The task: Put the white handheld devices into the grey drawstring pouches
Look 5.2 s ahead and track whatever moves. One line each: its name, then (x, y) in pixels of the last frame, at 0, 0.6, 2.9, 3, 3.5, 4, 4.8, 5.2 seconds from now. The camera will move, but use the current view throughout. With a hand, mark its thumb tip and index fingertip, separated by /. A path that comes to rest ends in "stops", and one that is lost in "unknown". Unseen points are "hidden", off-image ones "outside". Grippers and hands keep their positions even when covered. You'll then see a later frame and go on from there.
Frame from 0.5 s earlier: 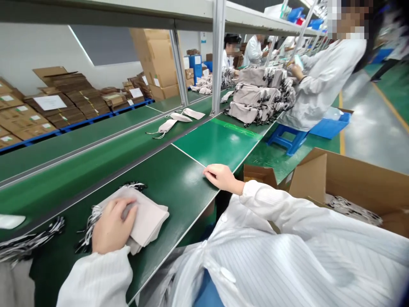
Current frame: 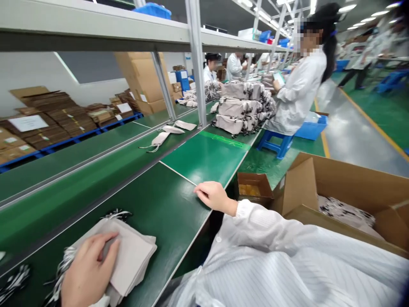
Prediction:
white handheld device: outside outside outside outside (40, 203) outside hidden hidden
grey drawstring pouch: (125, 254) (125, 254) (125, 254) (125, 254) (125, 254) (125, 254) (66, 265) (72, 217)
left hand: (115, 241)/(116, 236) (112, 247)/(117, 240) (106, 257)/(112, 253) (103, 256)/(109, 253) (54, 275)/(58, 268) (53, 268)/(59, 271) outside (54, 271)/(62, 264)
right hand: (198, 191)/(195, 195) (200, 194)/(197, 197) (130, 193)/(133, 183) (102, 192)/(107, 181) (90, 193)/(80, 193) (52, 209)/(45, 185) (46, 186)/(53, 188) (68, 176)/(62, 172)

